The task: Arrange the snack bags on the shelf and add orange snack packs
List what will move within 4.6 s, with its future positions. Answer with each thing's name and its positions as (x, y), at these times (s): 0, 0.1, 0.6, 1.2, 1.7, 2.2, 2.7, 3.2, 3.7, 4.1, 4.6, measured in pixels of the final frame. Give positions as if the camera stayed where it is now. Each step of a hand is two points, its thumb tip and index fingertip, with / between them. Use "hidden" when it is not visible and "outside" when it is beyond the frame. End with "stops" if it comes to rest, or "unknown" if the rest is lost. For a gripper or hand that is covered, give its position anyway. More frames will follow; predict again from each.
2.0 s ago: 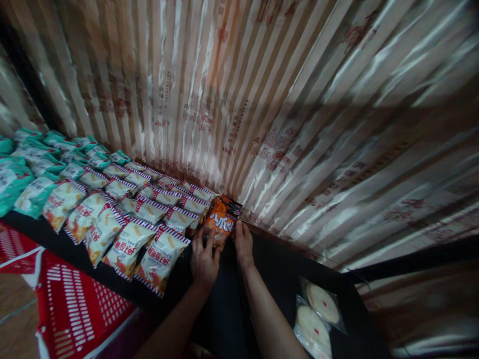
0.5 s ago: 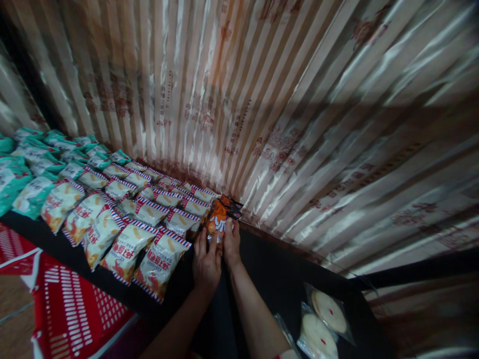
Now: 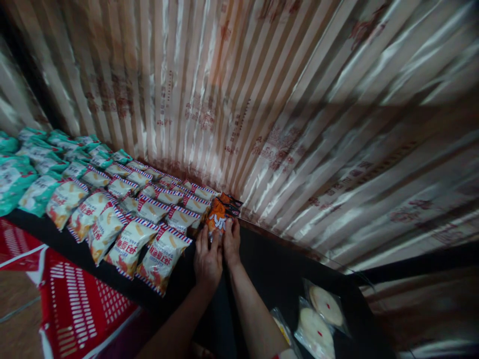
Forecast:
left hand: (216, 247)/(218, 230) (217, 248)/(219, 231) (226, 286)/(236, 270) outside outside outside outside outside outside outside outside
right hand: (230, 222)/(231, 215) (231, 224)/(232, 218) (240, 260)/(237, 250) outside outside outside outside outside outside outside outside

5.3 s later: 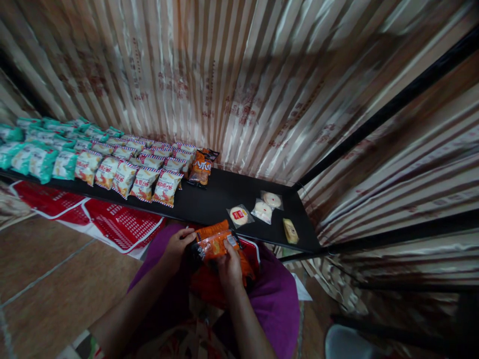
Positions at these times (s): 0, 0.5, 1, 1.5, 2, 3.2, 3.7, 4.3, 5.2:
orange snack pack: (213, 243) (207, 245) (200, 260) (203, 255) (210, 238) (209, 222) (208, 220) (210, 223) (199, 220)
left hand: (198, 233)/(195, 231) (195, 230)/(193, 221) (191, 239)/(191, 224) (184, 230)/(184, 225) (205, 231)/(200, 226) (210, 218)/(204, 215) (206, 218)/(199, 214) (202, 223)/(201, 220) (203, 222)/(198, 220)
right hand: (224, 241)/(223, 237) (231, 244)/(224, 242) (219, 261)/(216, 256) (216, 259)/(218, 255) (222, 246)/(219, 242) (219, 232)/(215, 228) (215, 230)/(218, 223) (210, 237)/(218, 227) (193, 257)/(197, 233)

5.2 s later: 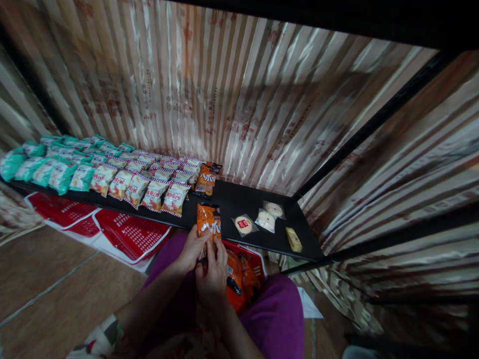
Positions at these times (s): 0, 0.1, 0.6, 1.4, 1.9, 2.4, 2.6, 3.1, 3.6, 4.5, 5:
orange snack pack: (209, 227) (207, 227) (206, 227) (209, 222) (211, 206) (208, 192) (207, 190) (206, 184) (205, 185) stops
left hand: (213, 229)/(208, 228) (211, 227)/(207, 227) (207, 223)/(208, 224) (209, 218)/(207, 219) (200, 218)/(200, 208) (201, 218)/(205, 207) (201, 215)/(205, 204) (200, 209)/(203, 199) (200, 209)/(202, 197) (200, 210)/(203, 202) (211, 232)/(213, 225)
right hand: (204, 264)/(207, 240) (202, 264)/(206, 240) (214, 238)/(215, 233) (212, 226)/(210, 225) (211, 211)/(212, 211) (209, 197)/(210, 196) (208, 193)/(210, 193) (206, 188)/(207, 187) (205, 192)/(213, 189) (209, 206)/(213, 201) (215, 228)/(212, 220)

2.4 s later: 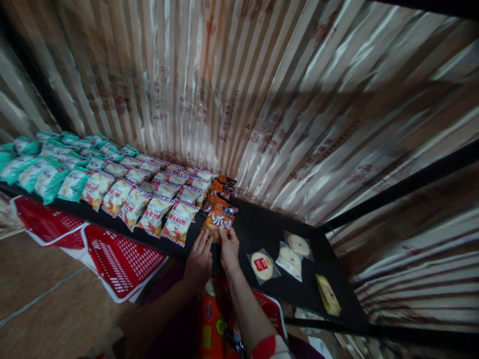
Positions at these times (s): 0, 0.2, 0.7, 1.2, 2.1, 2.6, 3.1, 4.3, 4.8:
orange snack pack: (219, 218) (218, 215) (217, 206) (215, 207) (212, 210) stops
orange snack pack: hidden hidden hidden hidden hidden hidden (236, 322) (235, 330) (230, 336)
left hand: (208, 253)/(213, 237) (208, 248)/(214, 233) (207, 239)/(211, 225) (207, 240)/(210, 223) (207, 241)/(212, 230) (219, 273)/(222, 262) (235, 321)/(237, 307) (218, 338)/(224, 338) (229, 324)/(229, 327)
right hand: (221, 227)/(221, 224) (220, 222)/(220, 219) (216, 213)/(218, 211) (214, 217)/(224, 212) (219, 236)/(223, 229) (225, 270)/(221, 257) (251, 317)/(248, 302) (244, 325)/(236, 317) (236, 336)/(230, 321)

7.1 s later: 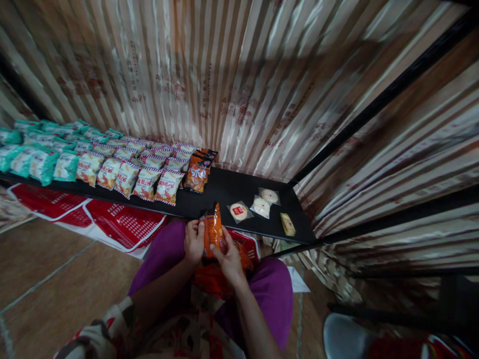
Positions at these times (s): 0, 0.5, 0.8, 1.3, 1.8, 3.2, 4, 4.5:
orange snack pack: (212, 230) (211, 228) (207, 228) (202, 228) (201, 229) (203, 211) (199, 188) (196, 181)
right hand: (211, 245)/(220, 225) (207, 245)/(216, 224) (205, 246)/(212, 225) (202, 246)/(203, 229) (211, 239)/(210, 231) (202, 220)/(209, 212) (199, 195)/(206, 190) (196, 186)/(203, 182)

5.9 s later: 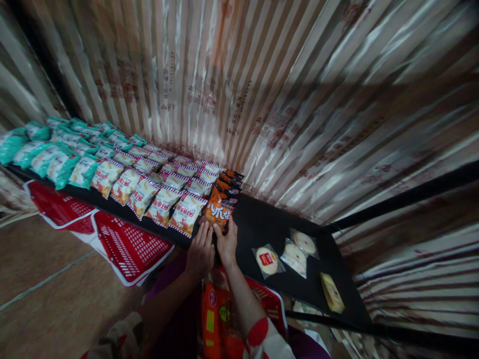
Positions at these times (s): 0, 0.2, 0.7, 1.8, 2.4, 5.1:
left hand: (211, 245)/(212, 227) (212, 245)/(212, 228) (211, 244)/(212, 228) (213, 245)/(211, 229) (225, 304)/(233, 292) (230, 305)/(223, 294)
right hand: (217, 225)/(228, 216) (217, 225)/(228, 216) (218, 225)/(226, 218) (223, 237)/(231, 228) (259, 308)/(255, 295) (237, 321)/(237, 307)

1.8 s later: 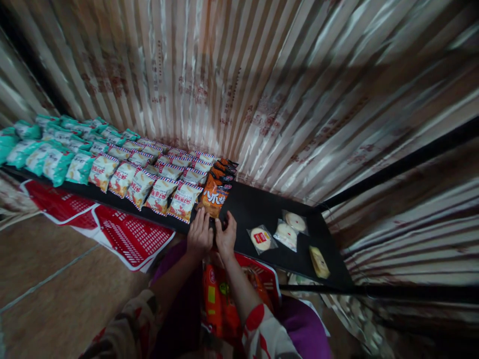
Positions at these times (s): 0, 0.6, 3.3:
left hand: (210, 228)/(208, 214) (224, 278)/(231, 268) (228, 279)/(222, 271)
right hand: (220, 220)/(227, 212) (255, 279)/(252, 269) (236, 291)/(236, 281)

